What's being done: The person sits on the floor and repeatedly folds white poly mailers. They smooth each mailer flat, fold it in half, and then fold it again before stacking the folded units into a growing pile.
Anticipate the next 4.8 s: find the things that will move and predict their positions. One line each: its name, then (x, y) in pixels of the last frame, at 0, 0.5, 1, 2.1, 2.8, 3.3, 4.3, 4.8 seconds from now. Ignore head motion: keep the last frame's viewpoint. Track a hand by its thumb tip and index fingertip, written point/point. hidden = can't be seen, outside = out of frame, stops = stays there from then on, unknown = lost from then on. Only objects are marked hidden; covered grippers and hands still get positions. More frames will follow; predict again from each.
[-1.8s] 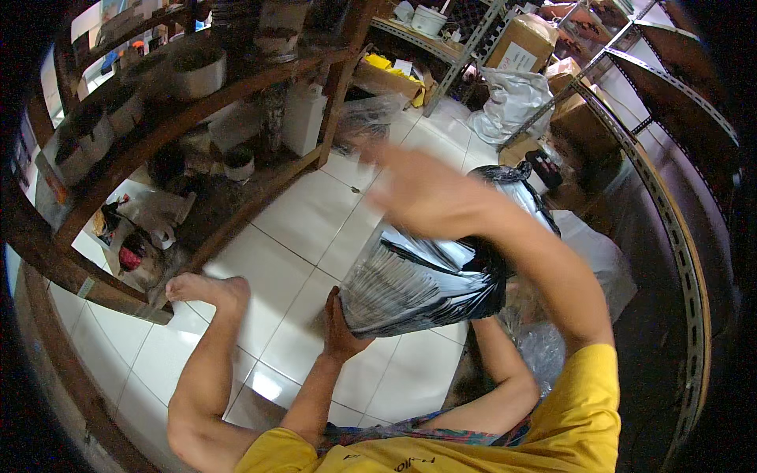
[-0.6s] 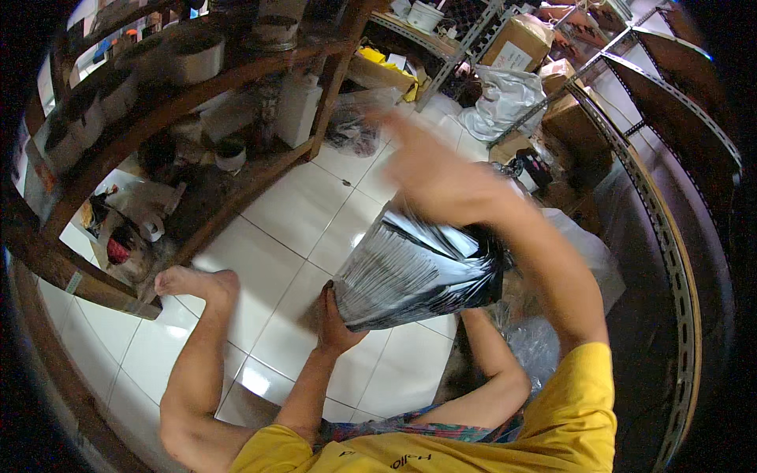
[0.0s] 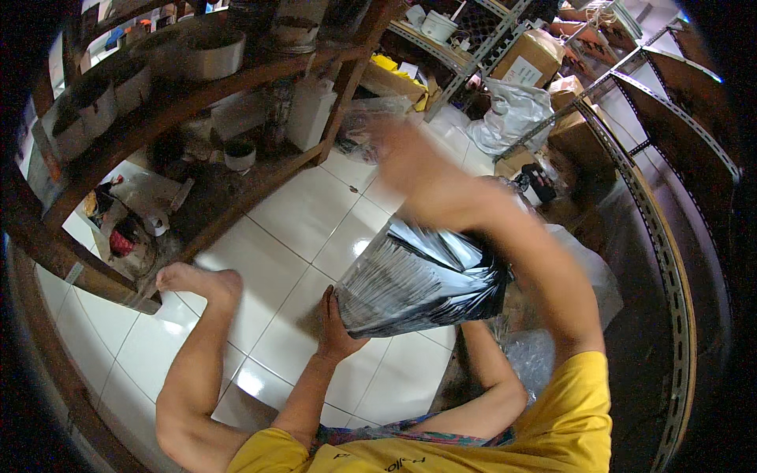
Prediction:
right hand: (376, 181)/(365, 130) (405, 205)/(393, 130) (441, 283)/(433, 162) (429, 168)/(412, 95) (418, 181)/(401, 140) (447, 217)/(429, 191) (460, 247)/(449, 230) (466, 246)/(434, 221)

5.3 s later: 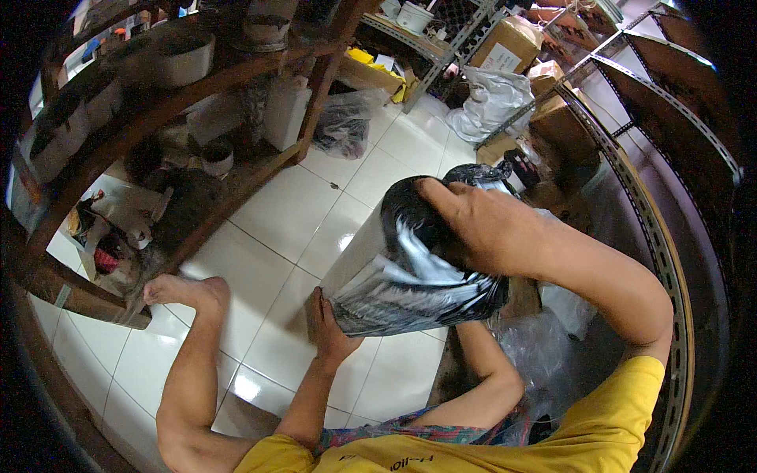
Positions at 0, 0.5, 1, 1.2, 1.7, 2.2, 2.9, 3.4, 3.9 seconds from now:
right hand: (444, 238)/(417, 189) (438, 232)/(407, 191) (447, 216)/(426, 177) (438, 215)/(411, 178) (439, 210)/(415, 171) (444, 210)/(431, 177) (441, 204)/(440, 190) (466, 242)/(441, 209) (438, 214)/(410, 188)

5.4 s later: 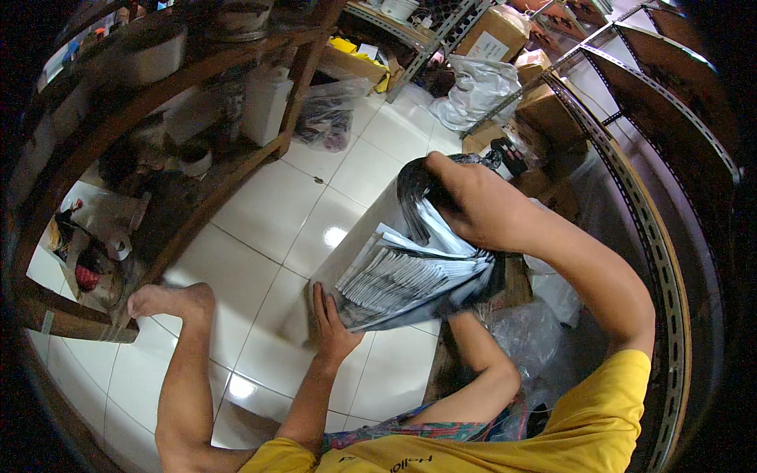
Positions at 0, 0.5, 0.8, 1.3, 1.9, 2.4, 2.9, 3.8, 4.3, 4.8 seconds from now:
right hand: (446, 206)/(426, 172) (435, 208)/(399, 178) (455, 212)/(434, 173) (430, 209)/(394, 182) (432, 208)/(400, 171) (432, 189)/(427, 166) (424, 198)/(419, 179) (438, 207)/(432, 181) (446, 199)/(436, 185) (448, 213)/(445, 200)

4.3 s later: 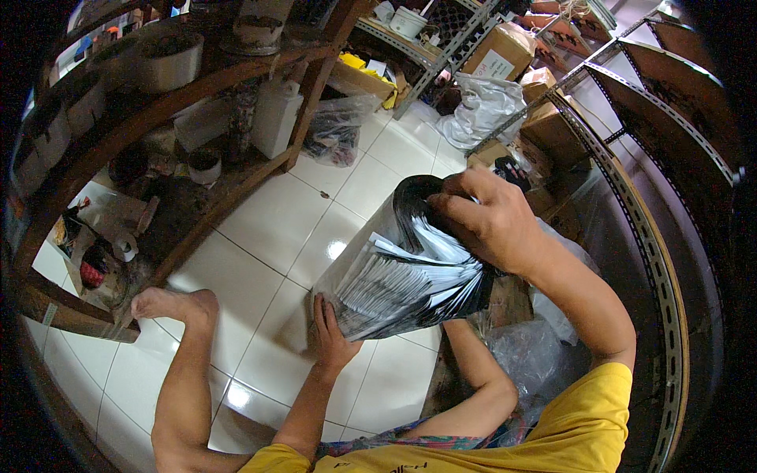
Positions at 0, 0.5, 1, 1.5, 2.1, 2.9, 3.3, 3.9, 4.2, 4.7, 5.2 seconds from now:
right hand: (450, 219)/(440, 205) (451, 232)/(448, 220) (457, 249)/(425, 213) (434, 240)/(399, 218) (444, 229)/(415, 188) (451, 229)/(436, 189) (436, 235)/(390, 203) (423, 142)/(417, 125) (380, 159)/(377, 130) (454, 173)/(445, 118) (338, 199)/(329, 127)

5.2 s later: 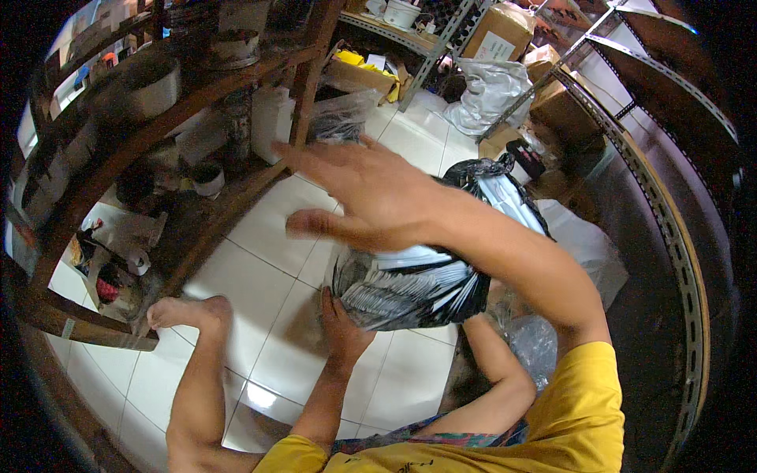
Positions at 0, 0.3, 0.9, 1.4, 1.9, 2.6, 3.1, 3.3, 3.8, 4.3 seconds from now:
stack of white poly mailers: (393, 274) (386, 258) (395, 257) (378, 252) (372, 254) (361, 243) (337, 272) (326, 308) (345, 319) (331, 322)
left hand: (376, 320)/(330, 290) (376, 318)/(331, 289) (377, 315)/(331, 287) (370, 313)/(325, 288) (368, 312)/(325, 286) (361, 310)/(333, 281) (351, 311)/(319, 286) (345, 329)/(319, 308) (367, 336)/(356, 324) (301, 335)/(278, 306)
right hand: (303, 203)/(295, 131) (364, 193)/(349, 116) (382, 169)/(380, 105) (337, 146)/(336, 86) (418, 168)/(401, 85) (495, 155)/(469, 131) (367, 258)/(344, 263) (341, 301)/(337, 309) (366, 321)/(373, 316) (368, 327)/(377, 316)

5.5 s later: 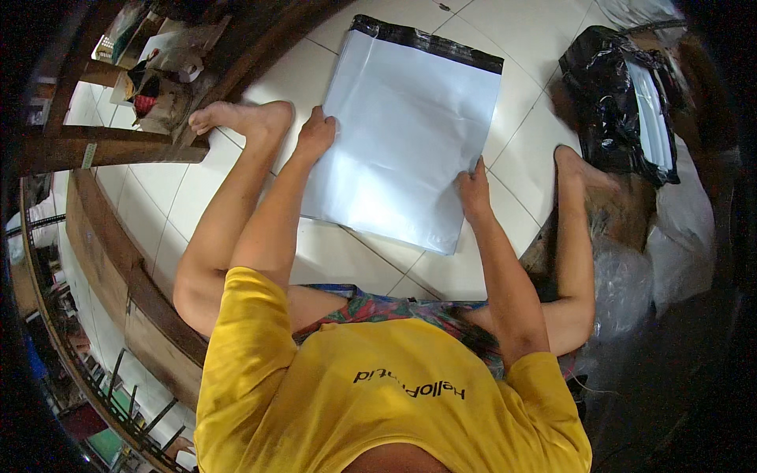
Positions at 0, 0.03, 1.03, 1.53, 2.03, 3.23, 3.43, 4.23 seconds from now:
stack of white poly mailers: (402, 142) (403, 140) (412, 143) stops
left hand: (334, 117)/(320, 113) (336, 118)/(322, 114) (351, 147)/(337, 150) (351, 137)/(330, 137) (368, 203)/(360, 203) (396, 60)/(386, 45) (389, 56)/(381, 40) (388, 54)/(385, 44)
right hand: (460, 173)/(477, 156) (463, 171)/(477, 154) (483, 132)/(490, 128) (482, 128)/(483, 122) (499, 179)/(505, 179) (439, 240)/(435, 241) (443, 238)/(438, 240) (442, 232)/(448, 236)

